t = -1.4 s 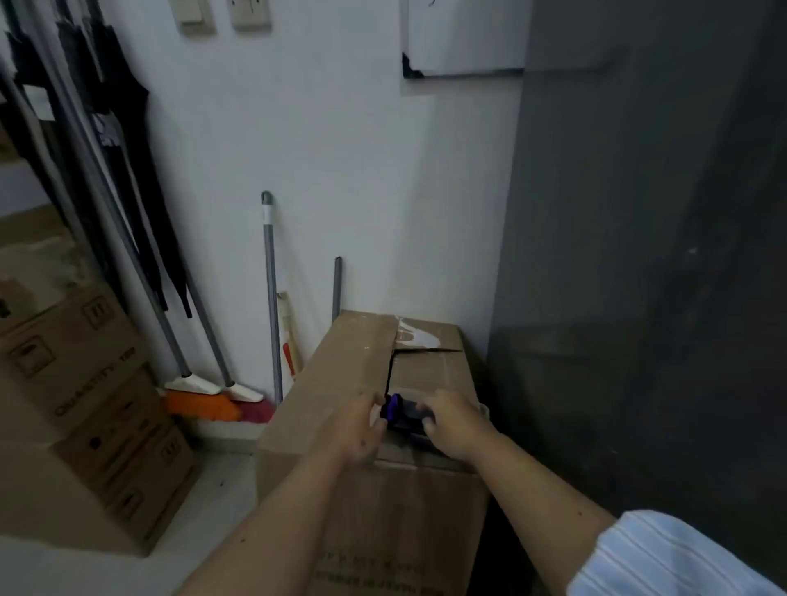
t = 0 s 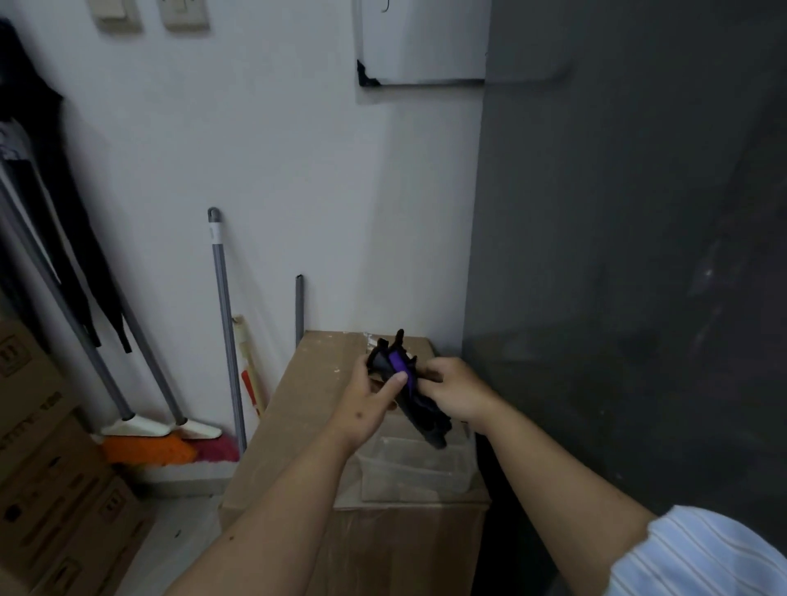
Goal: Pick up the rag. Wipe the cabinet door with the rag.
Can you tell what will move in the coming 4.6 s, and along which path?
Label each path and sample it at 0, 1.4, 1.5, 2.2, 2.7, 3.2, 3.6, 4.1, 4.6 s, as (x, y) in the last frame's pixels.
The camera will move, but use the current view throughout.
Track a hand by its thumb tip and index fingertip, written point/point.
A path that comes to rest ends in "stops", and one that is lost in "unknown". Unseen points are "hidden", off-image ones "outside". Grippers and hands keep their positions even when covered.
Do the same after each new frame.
gray and purple rag: (408, 390) outside outside outside outside outside outside outside outside
left hand: (403, 373)/(392, 357) (786, 504)/outside outside outside outside outside outside outside outside
right hand: (415, 383)/(405, 386) outside outside outside outside outside outside outside outside

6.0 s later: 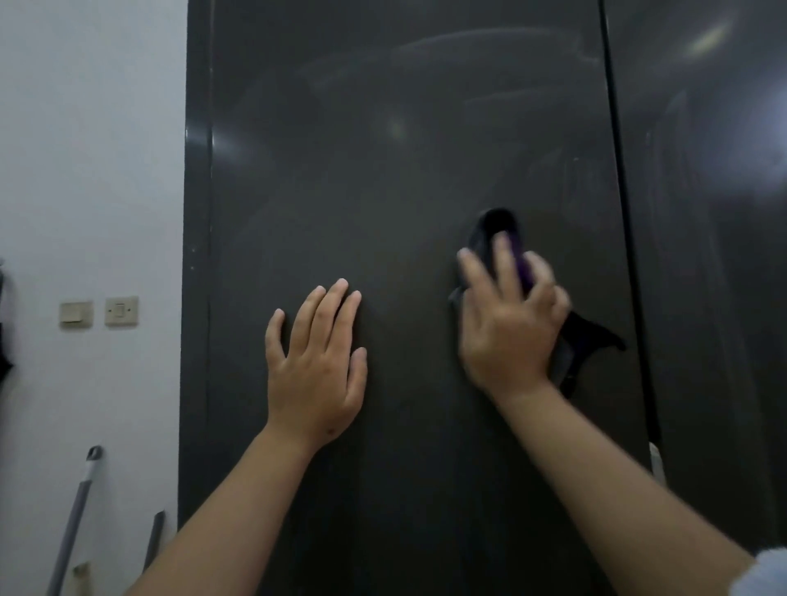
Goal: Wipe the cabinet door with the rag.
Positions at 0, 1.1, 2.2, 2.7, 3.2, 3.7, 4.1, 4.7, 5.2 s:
gray and purple rag: (523, 307) (545, 287) (426, 352) (360, 344) (325, 329) (291, 303) (308, 249) (463, 234) (578, 225)
left hand: (359, 347)/(350, 296) (286, 361)/(285, 298) (233, 390)/(235, 335) (229, 397)/(216, 337) (231, 400)/(216, 334) (228, 406)/(223, 343) (265, 395)/(268, 326) (333, 318)/(312, 246) (391, 280)/(357, 209)
right hand: (469, 287)/(468, 251) (510, 260)/(533, 224) (383, 343)/(368, 305) (316, 343)/(292, 310) (281, 338)/(242, 310) (248, 313)/(213, 292) (262, 260)/(232, 223) (416, 221)/(420, 177) (540, 206)/(556, 158)

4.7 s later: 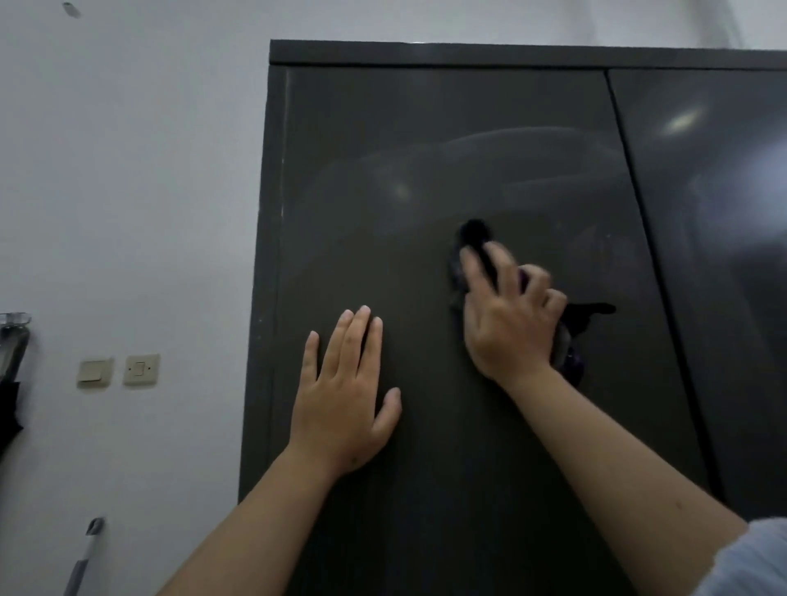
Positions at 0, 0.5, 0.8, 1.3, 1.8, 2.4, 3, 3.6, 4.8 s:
gray and purple rag: (516, 305) (622, 296) (634, 295) (590, 288) (590, 266) (568, 239) (530, 232) (485, 236) (457, 286)
left hand: (396, 387)/(374, 316) (450, 348)/(417, 282) (486, 345)/(452, 280) (484, 351)/(447, 298) (484, 342)/(445, 294) (471, 283)/(437, 226) (452, 285)/(428, 223) (434, 268)/(398, 206) (385, 267)/(397, 259)
right hand: (472, 292)/(471, 252) (584, 278)/(595, 236) (597, 297)/(572, 258) (557, 298)/(527, 267) (558, 277)/(536, 244) (532, 245)/(519, 208) (497, 241)/(485, 203) (449, 245)/(436, 193) (467, 258)/(459, 219)

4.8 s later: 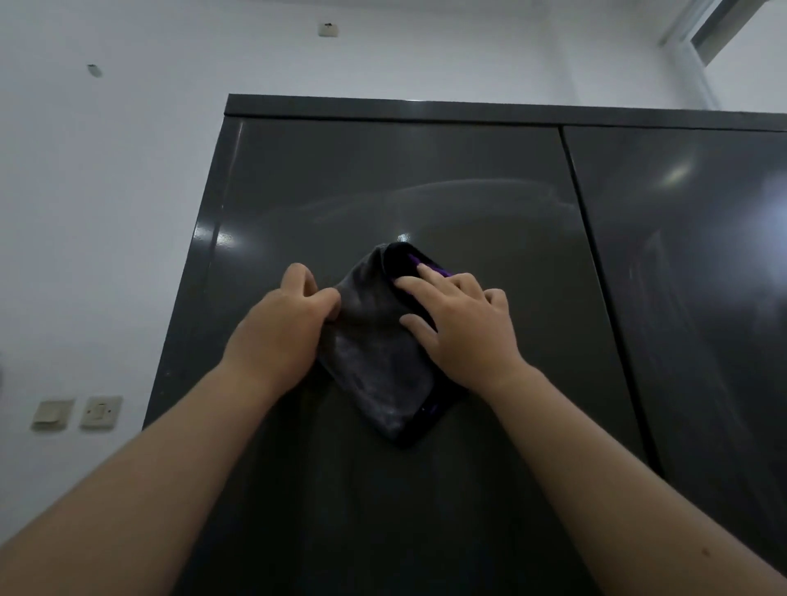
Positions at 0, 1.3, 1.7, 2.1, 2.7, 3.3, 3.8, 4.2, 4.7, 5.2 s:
gray and purple rag: (391, 342) (312, 313) (311, 309) (335, 265) (269, 277) (260, 276) (331, 243) (440, 244) (527, 256) (473, 223)
left hand: (310, 319)/(326, 310) (366, 320)/(325, 239) (368, 323)/(326, 238) (381, 270)/(357, 203) (308, 280)/(289, 217) (303, 288)/(286, 213) (375, 249)/(357, 183) (490, 248)/(472, 185) (584, 261)/(563, 197) (518, 221)/(499, 167)
right hand: (401, 312)/(396, 270) (431, 304)/(430, 270) (423, 312)/(429, 261) (426, 310)/(430, 258) (424, 310)/(429, 258) (425, 313)/(429, 261) (429, 315)/(432, 262) (526, 326)/(534, 271) (585, 373)/(584, 311) (590, 380)/(579, 317)

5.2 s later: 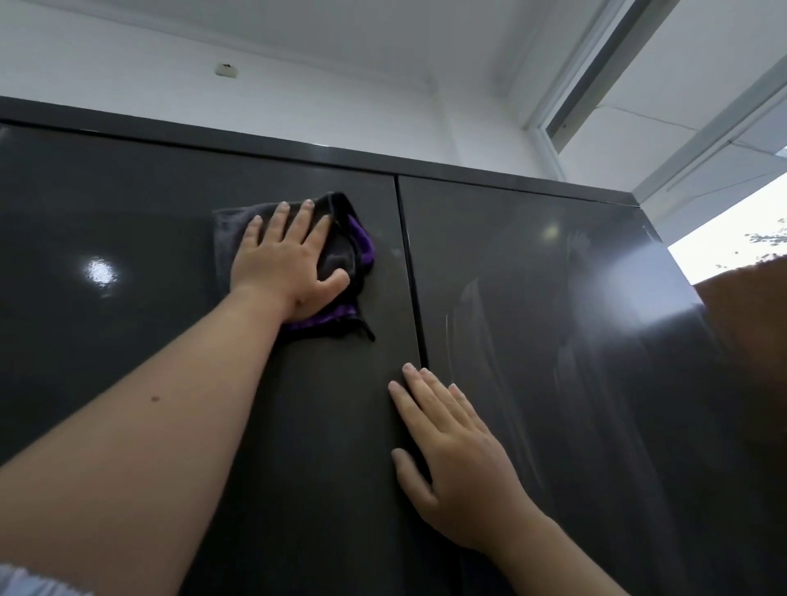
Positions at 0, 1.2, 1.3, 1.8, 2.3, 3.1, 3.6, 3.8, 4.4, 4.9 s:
gray and purple rag: (295, 264) (374, 289) (364, 290) (151, 274) (151, 285) outside outside outside outside outside
left hand: (342, 264)/(325, 208) (418, 299)/(414, 239) (407, 303)/(405, 240) (202, 278)/(188, 216) (199, 300)/(203, 231) (35, 397)/(30, 301) outside/(42, 520) outside/(9, 456) outside outside/(77, 569)
right hand: (388, 442)/(384, 369) (380, 451)/(393, 387) (380, 449)/(390, 379) (366, 447)/(379, 378) (233, 450)/(263, 369) (145, 467)/(182, 380) (119, 525)/(156, 431) (141, 542)/(168, 448) outside/(184, 510) outside/(212, 529)

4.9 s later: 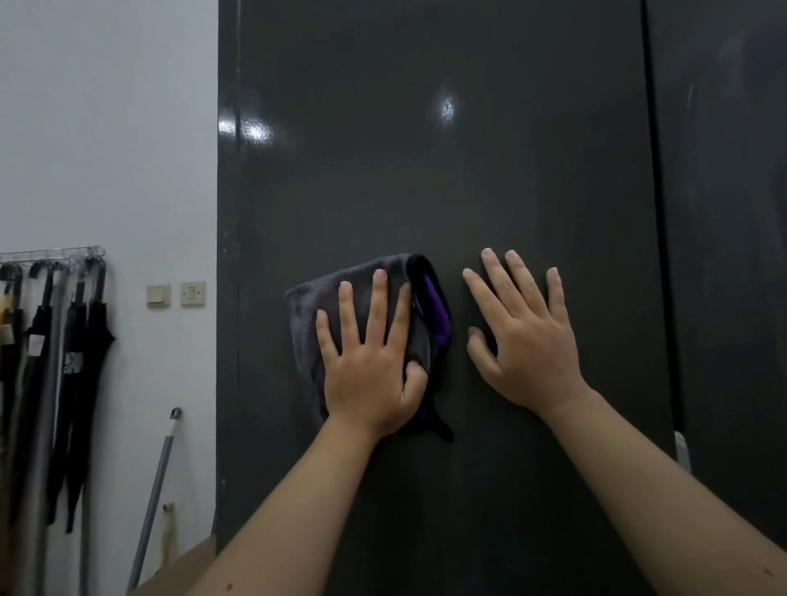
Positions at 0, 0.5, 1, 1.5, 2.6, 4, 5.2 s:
gray and purple rag: (371, 344) (417, 406) (495, 380) (543, 363) (573, 326) (492, 374) (312, 374)
left hand: (409, 358)/(398, 287) (464, 429)/(452, 348) (548, 404)/(537, 326) (603, 388)/(592, 308) (530, 376)/(520, 306) (326, 403)/(297, 342) (255, 442)/(241, 376)
right hand: (474, 326)/(470, 273) (509, 340)/(502, 287) (588, 325)/(575, 275) (636, 310)/(620, 263) (560, 339)/(575, 286) (442, 373)/(456, 315) (271, 396)/(262, 345)

